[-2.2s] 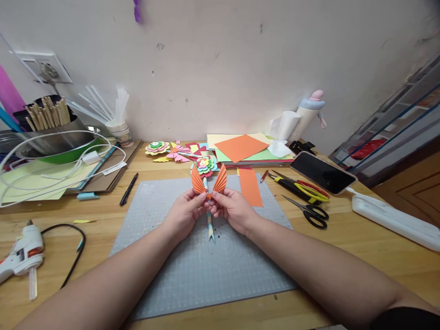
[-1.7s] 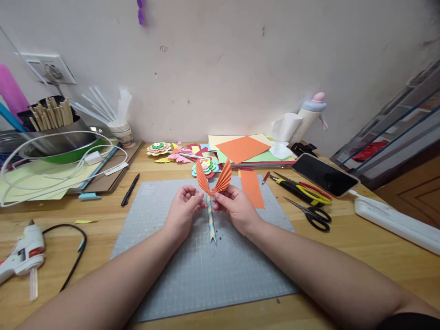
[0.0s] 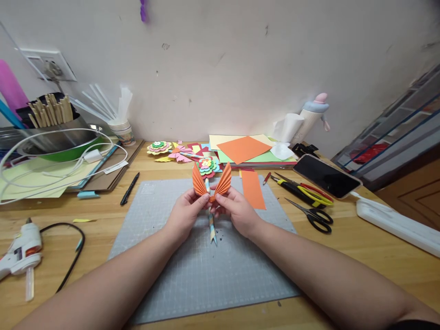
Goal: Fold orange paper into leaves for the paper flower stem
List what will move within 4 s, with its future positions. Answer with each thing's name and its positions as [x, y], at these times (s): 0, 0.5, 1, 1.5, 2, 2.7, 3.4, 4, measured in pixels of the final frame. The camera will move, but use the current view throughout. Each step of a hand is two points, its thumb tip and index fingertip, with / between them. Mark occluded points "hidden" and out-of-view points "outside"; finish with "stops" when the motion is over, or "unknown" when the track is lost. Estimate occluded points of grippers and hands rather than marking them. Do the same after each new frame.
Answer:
pleated orange paper leaves: [212, 193] [212, 197] [209, 202] [209, 204] [207, 207] [199, 186] [174, 179] [205, 183]
layered paper flower with striped stem: [207, 182] [207, 182] [207, 182] [207, 182] [207, 182] [207, 182] [210, 179] [199, 173]
left hand: [212, 195]/[213, 194] [215, 199]/[214, 196] [203, 188]/[205, 188] [199, 188]/[198, 188] [200, 189]/[194, 191] [202, 190]/[200, 192] [178, 179]/[174, 182] [201, 188]/[199, 190]
right hand: [216, 194]/[212, 192] [219, 189]/[216, 187] [216, 190]/[214, 192] [216, 192]/[214, 194] [212, 196]/[211, 198] [214, 198]/[215, 194] [218, 207]/[213, 206] [203, 224]/[203, 222]

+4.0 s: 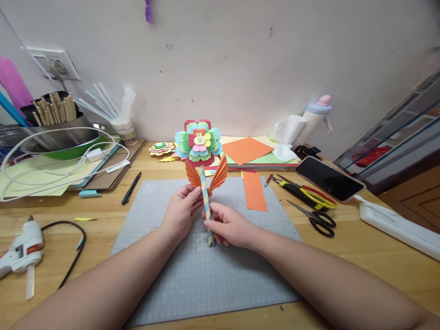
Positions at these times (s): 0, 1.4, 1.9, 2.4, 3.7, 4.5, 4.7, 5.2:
pleated orange paper leaves: [207, 183] [203, 180] [201, 187] [205, 185] [207, 189] [214, 219] [208, 208] [210, 216]
layered paper flower with striped stem: [202, 173] [206, 170] [269, 174] [214, 172] [214, 182] stops
left hand: [203, 188]/[200, 190] [204, 192]/[205, 187] [202, 192]/[197, 193] [208, 193]/[204, 193] [204, 191]/[201, 190] [213, 202]/[209, 202] [210, 197]/[207, 205] [207, 195]/[206, 200]
right hand: [204, 224]/[205, 222] [205, 220]/[206, 217] [209, 217]/[210, 219] [206, 223]/[210, 225] [219, 191]/[220, 197] [217, 215]/[214, 213] [213, 202]/[216, 205] [213, 200]/[218, 204]

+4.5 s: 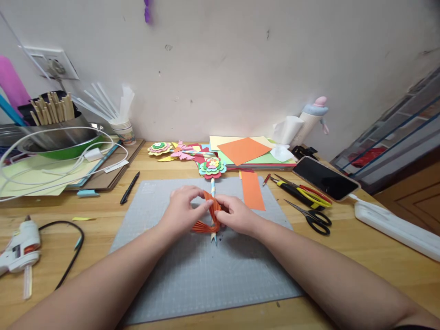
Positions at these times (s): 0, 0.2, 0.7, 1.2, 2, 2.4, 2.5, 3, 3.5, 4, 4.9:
pleated orange paper leaves: [212, 218] [207, 208] [208, 215] [210, 221] [208, 231] [205, 221] [205, 220] [203, 217] [204, 219] [201, 217] [207, 204]
left hand: [211, 201]/[207, 201] [209, 197]/[205, 204] [206, 195]/[204, 200] [207, 200]/[203, 204] [212, 211]/[210, 216] [206, 201]/[206, 207] [206, 200]/[206, 206] [208, 209]/[207, 211] [209, 211]/[207, 213] [209, 208]/[205, 212] [208, 205]/[205, 208]
right hand: [215, 214]/[213, 213] [212, 201]/[214, 204] [211, 199]/[216, 203] [210, 202]/[216, 205] [206, 208]/[213, 211] [206, 211]/[213, 217] [206, 210]/[214, 216] [206, 207]/[212, 210] [207, 206]/[212, 210] [205, 213]/[210, 214] [207, 209]/[213, 213]

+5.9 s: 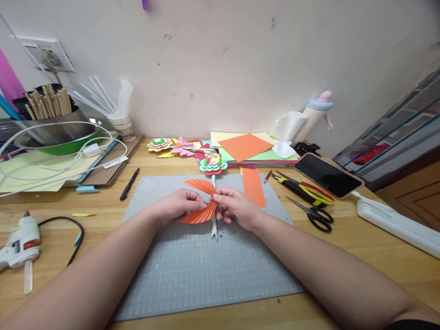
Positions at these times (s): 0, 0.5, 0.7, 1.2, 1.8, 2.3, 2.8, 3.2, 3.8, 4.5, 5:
pleated orange paper leaves: [208, 204] [216, 184] [213, 190] [210, 191] [211, 192] [211, 191] [209, 185] [215, 183] [208, 193] [219, 197] [224, 203]
left hand: [208, 205]/[202, 210] [192, 175]/[203, 182] [211, 194]/[211, 195] [212, 194]/[212, 193] [214, 197]/[216, 199] [217, 203]/[215, 197] [209, 198]/[207, 204] [210, 201]/[211, 204] [213, 204]/[214, 197] [211, 211]/[223, 201] [214, 198]/[214, 197]
right hand: [211, 198]/[213, 201] [218, 188]/[219, 188] [211, 197]/[212, 197] [213, 194]/[212, 197] [216, 190]/[214, 194] [216, 192]/[212, 195] [212, 193]/[211, 209] [213, 195]/[212, 203] [216, 190]/[216, 195] [217, 193]/[217, 196] [217, 206]/[215, 206]

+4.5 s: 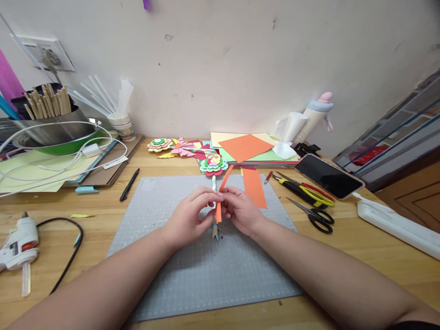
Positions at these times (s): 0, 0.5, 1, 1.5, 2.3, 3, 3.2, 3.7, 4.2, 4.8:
pleated orange paper leaves: [220, 198] [225, 204] [212, 191] [211, 191] [214, 191] [212, 193] [214, 193] [213, 195] [193, 181] [188, 178]
left hand: [212, 212]/[224, 203] [215, 199]/[215, 198] [205, 190]/[207, 189] [214, 197]/[213, 196] [218, 202]/[218, 199] [214, 198]/[214, 197] [214, 198]/[214, 198] [217, 203]/[216, 201] [198, 184]/[196, 186] [191, 182]/[189, 181]
right hand: [218, 194]/[218, 197] [218, 207]/[216, 207] [214, 200]/[214, 202] [218, 190]/[217, 196] [218, 193]/[218, 199] [216, 193]/[217, 198] [214, 196]/[216, 202] [214, 195]/[217, 207] [212, 215]/[215, 214] [220, 200]/[216, 199]

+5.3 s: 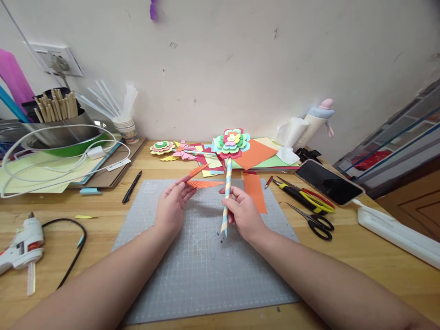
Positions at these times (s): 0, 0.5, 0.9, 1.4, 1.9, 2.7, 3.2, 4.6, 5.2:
pleated orange paper leaves: [197, 180] [193, 181] [206, 188] [208, 186] [207, 186] [207, 187] [206, 189] [208, 185] [208, 185]
layered paper flower with striped stem: [230, 163] [237, 161] [200, 177] [208, 173] [208, 172] [210, 177] [204, 175] [208, 173] [208, 173]
left hand: [189, 181]/[188, 179] [195, 186]/[189, 185] [207, 194]/[205, 193] [207, 194]/[206, 194] [208, 194]/[208, 193] [204, 191]/[207, 194] [200, 189]/[205, 197] [208, 194]/[209, 195] [207, 194]/[208, 193]
right hand: [223, 199]/[221, 195] [225, 199]/[223, 194] [205, 221]/[205, 219] [206, 216]/[204, 213] [208, 214]/[205, 212] [205, 215]/[208, 197] [205, 218]/[207, 192] [206, 213]/[207, 198] [206, 213]/[205, 199]

